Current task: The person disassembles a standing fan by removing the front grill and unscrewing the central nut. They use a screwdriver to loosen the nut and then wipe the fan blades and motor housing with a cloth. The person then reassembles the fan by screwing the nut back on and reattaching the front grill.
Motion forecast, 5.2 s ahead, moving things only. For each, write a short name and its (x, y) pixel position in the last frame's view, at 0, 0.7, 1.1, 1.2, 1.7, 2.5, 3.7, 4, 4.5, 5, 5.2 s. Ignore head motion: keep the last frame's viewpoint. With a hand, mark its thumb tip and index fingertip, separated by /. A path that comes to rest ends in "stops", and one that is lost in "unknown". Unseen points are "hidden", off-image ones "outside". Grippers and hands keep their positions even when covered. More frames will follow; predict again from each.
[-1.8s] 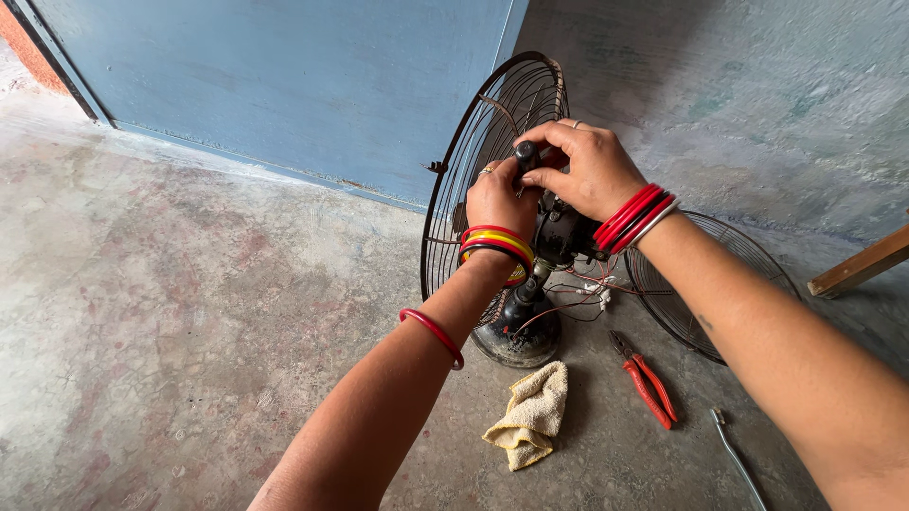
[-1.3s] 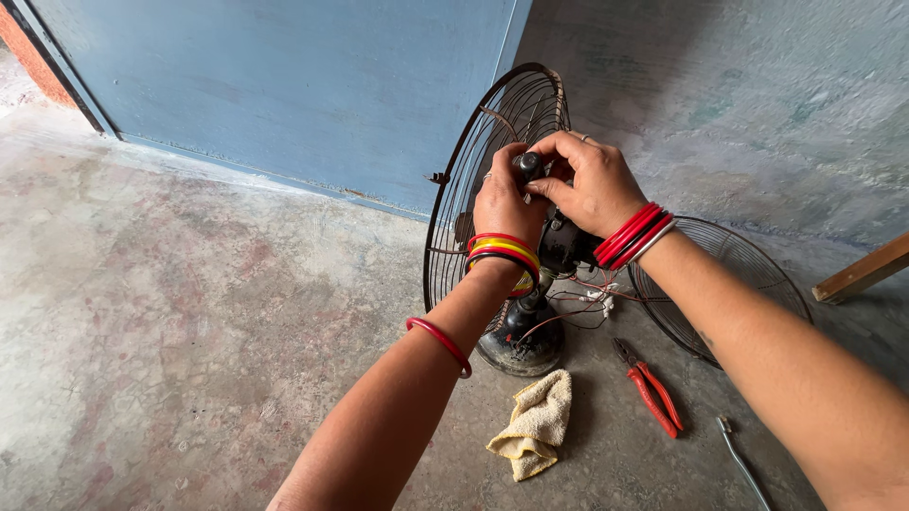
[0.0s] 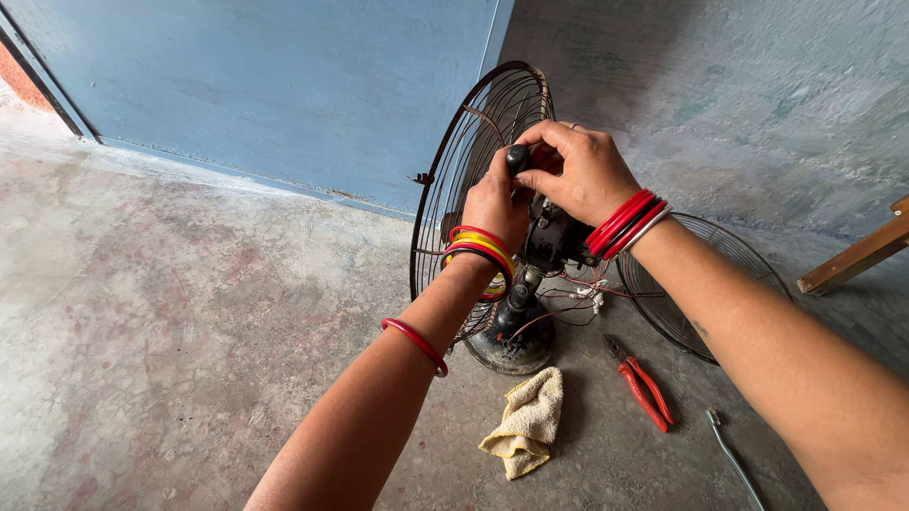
left hand: (525, 184)/(522, 154) (527, 184)/(524, 153) (528, 184)/(524, 154) (528, 183)/(524, 153) (526, 187)/(515, 157) (532, 190)/(511, 150) (535, 185)/(514, 138) (539, 187)/(510, 147) (538, 189)/(517, 177) (528, 193)/(516, 169) (532, 196)/(514, 157)

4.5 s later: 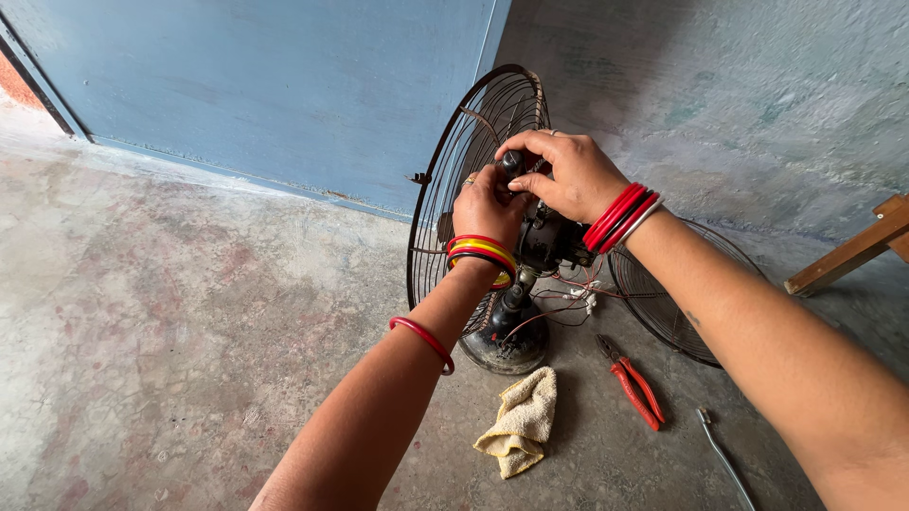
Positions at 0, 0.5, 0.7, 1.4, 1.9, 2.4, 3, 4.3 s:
left hand: (531, 191)/(510, 180) (521, 195)/(509, 173) (525, 198)/(508, 160) (525, 195)/(505, 145) (526, 190)/(505, 160) (527, 192)/(508, 176) (527, 195)/(510, 180) (519, 196)/(514, 174)

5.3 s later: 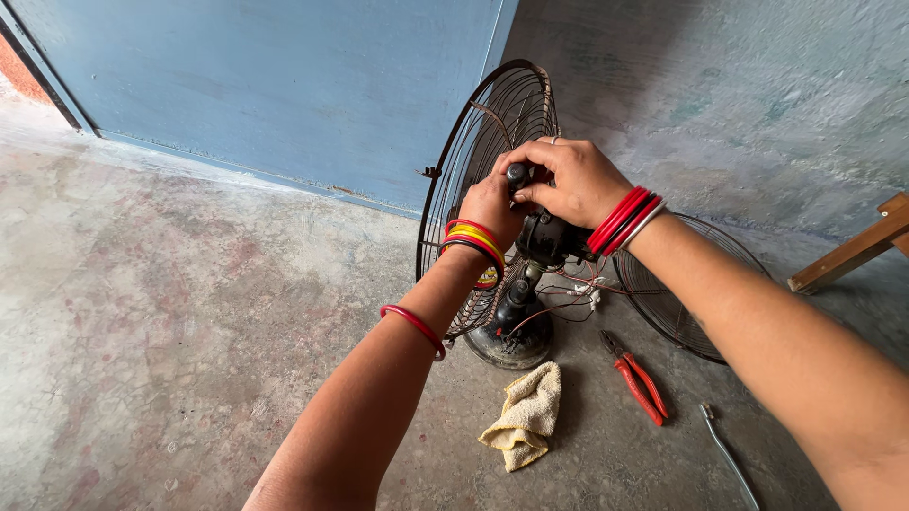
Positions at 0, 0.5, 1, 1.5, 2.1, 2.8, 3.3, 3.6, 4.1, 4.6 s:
black-handled screwdriver: (516, 179) (517, 176) (532, 166) (519, 176) (503, 182) (503, 170) (515, 167) (509, 168) stops
left hand: (533, 202)/(519, 160) (533, 196)/(514, 162) (534, 197)/(518, 171) (536, 193)/(519, 176) (526, 200)/(514, 193) (523, 190)/(512, 154) (533, 187)/(510, 154) (533, 191)/(517, 166) (531, 190)/(518, 167) (520, 184)/(509, 167)
right hand: (518, 192)/(507, 164) (520, 192)/(517, 160) (519, 182)/(546, 152) (518, 193)/(520, 163) (509, 195)/(497, 171) (516, 177)/(497, 146) (515, 175)/(500, 145) (516, 176)/(487, 143) (520, 175)/(483, 145) (500, 178)/(501, 151)

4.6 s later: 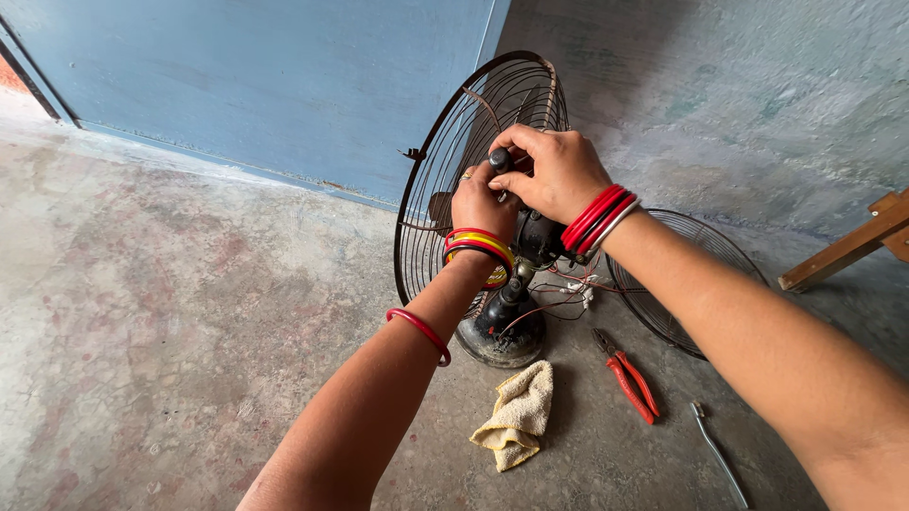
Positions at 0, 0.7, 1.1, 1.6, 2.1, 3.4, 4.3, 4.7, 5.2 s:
black-handled screwdriver: (501, 166) (507, 149) (502, 153) (501, 157) (489, 166) (539, 166) (537, 172) (522, 182) (535, 190)
left hand: (516, 183)/(505, 165) (524, 181)/(498, 155) (527, 183)/(502, 171) (522, 183)/(501, 170) (517, 187)/(502, 171) (470, 176)/(428, 153) (466, 164)/(436, 159) stops
right hand: (495, 177)/(497, 149) (499, 167)/(511, 133) (506, 163)/(489, 137) (501, 171)/(497, 143) (493, 175)/(480, 147) (550, 188)/(553, 189) (558, 191)/(567, 183) (540, 202)/(554, 198) (556, 201)/(565, 194)

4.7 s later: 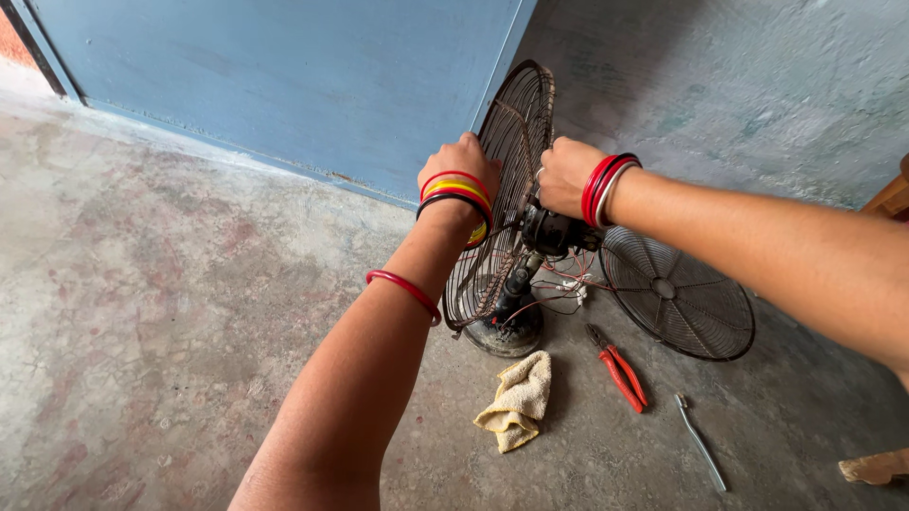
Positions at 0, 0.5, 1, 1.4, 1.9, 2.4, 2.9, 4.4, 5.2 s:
black-handled screwdriver: (544, 179) (555, 186) (583, 185) (608, 190) (596, 157) (578, 151) (568, 147) (558, 150) (552, 152)
black table fan with wire cage: (516, 216) (514, 216) (526, 221) (530, 218) (519, 206) (513, 195) (517, 193) stops
left hand: (498, 160)/(469, 155) (498, 161)/(471, 157) (514, 180)/(498, 119) (555, 195)/(555, 191) (550, 203)/(542, 192) (547, 243)/(531, 201) (561, 225)/(529, 199) (570, 218)/(529, 202) (571, 216)/(530, 200)
right hand: (560, 197)/(571, 195) (574, 197)/(580, 192) (594, 198)/(588, 177) (607, 200)/(608, 158) (589, 155)/(593, 131) (572, 148)/(575, 123) (559, 146)/(563, 120) (550, 151)/(550, 125) (540, 160)/(548, 132)

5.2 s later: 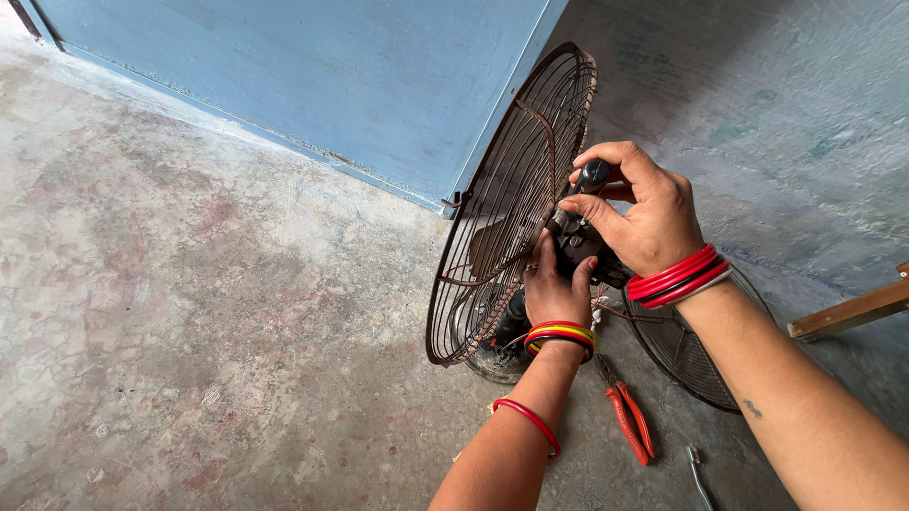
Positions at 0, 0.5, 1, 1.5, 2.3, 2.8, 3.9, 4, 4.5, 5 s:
black-handled screwdriver: (584, 190) (583, 190) (587, 187) (596, 194) (571, 197) (574, 200) (560, 197) (573, 197) (586, 195) (594, 203)
right hand: (566, 198)/(582, 161) (561, 201)/(585, 162) (564, 192)/(595, 156) (573, 194)/(608, 162) (571, 208)/(571, 174) (572, 213)/(566, 183) (552, 210)/(565, 178) (558, 208)/(580, 177) (583, 207)/(583, 175) (591, 218)/(585, 187)

